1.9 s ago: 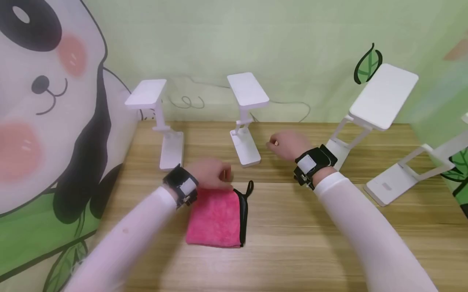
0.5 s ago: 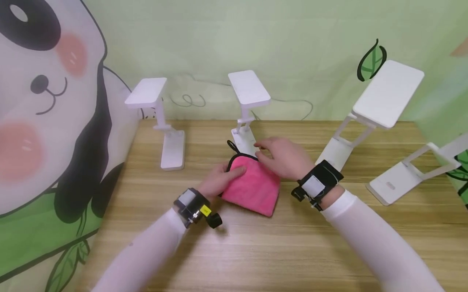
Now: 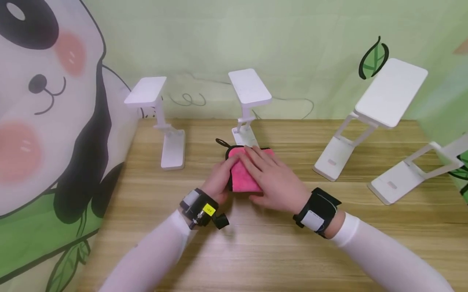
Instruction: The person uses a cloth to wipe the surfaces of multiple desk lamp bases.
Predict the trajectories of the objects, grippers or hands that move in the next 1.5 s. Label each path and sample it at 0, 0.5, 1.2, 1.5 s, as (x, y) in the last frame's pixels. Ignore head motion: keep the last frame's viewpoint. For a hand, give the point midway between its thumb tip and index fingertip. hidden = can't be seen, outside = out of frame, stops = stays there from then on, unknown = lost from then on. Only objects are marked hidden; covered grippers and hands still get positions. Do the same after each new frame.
pink cloth with black trim: (247, 172) (247, 169) (244, 155) (243, 154)
left hand: (240, 155) (239, 155) (165, 132) (167, 124)
right hand: (242, 174) (248, 167) (244, 154) (242, 153)

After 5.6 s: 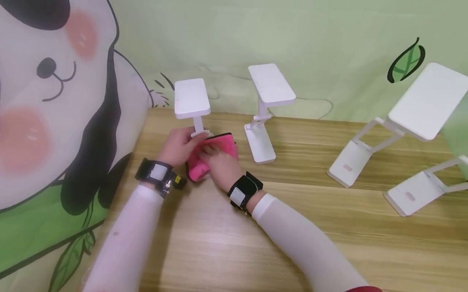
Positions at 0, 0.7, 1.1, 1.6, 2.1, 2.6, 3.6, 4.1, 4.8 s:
pink cloth with black trim: (212, 153) (212, 162) (214, 153) (211, 169) (212, 153) (208, 176) (211, 172) (209, 154) (205, 174)
right hand: (199, 156) (203, 166) (202, 158) (203, 172) (202, 157) (201, 181) (205, 176) (195, 159) (197, 179)

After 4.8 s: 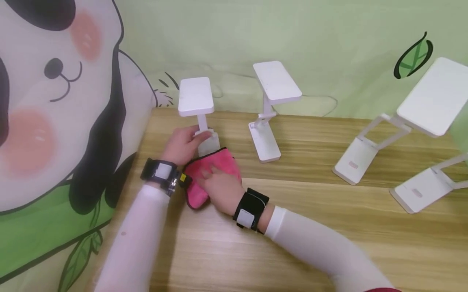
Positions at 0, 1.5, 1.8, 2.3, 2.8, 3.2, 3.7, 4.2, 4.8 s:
pink cloth with black trim: (210, 173) (210, 154) (216, 166) (210, 154) (217, 165) (210, 166) (214, 162) (210, 166) (217, 163)
right hand: (202, 178) (203, 155) (212, 167) (197, 157) (214, 166) (201, 171) (208, 162) (199, 170) (213, 162)

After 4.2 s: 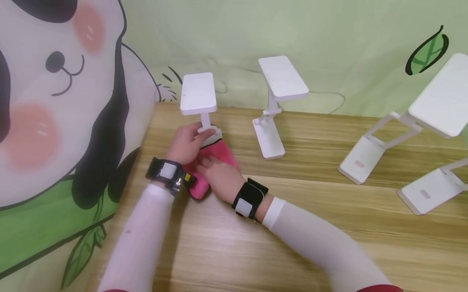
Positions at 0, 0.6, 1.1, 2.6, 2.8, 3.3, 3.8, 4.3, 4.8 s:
pink cloth with black trim: (213, 162) (220, 159) (213, 160) (220, 157) (218, 170) (216, 151) (232, 157) (236, 162) (240, 160)
small white folding desk lamp: (205, 121) (205, 120) (206, 121) (206, 120) (206, 120) (206, 120) (201, 116) (184, 99) (179, 92)
left hand: (214, 132) (214, 131) (213, 131) (213, 130) (214, 130) (213, 130) (208, 125) (191, 109) (185, 98)
right hand: (201, 167) (216, 159) (202, 163) (214, 158) (213, 171) (208, 151) (229, 151) (234, 154) (239, 151)

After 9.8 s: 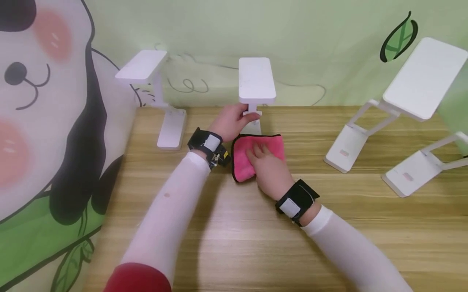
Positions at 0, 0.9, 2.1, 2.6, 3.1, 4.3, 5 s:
pink cloth with black trim: (256, 155) (256, 151) (258, 155) (248, 143) (256, 155) (262, 157) (249, 141)
right hand: (248, 156) (251, 153) (252, 156) (236, 147) (250, 155) (254, 157) (237, 143)

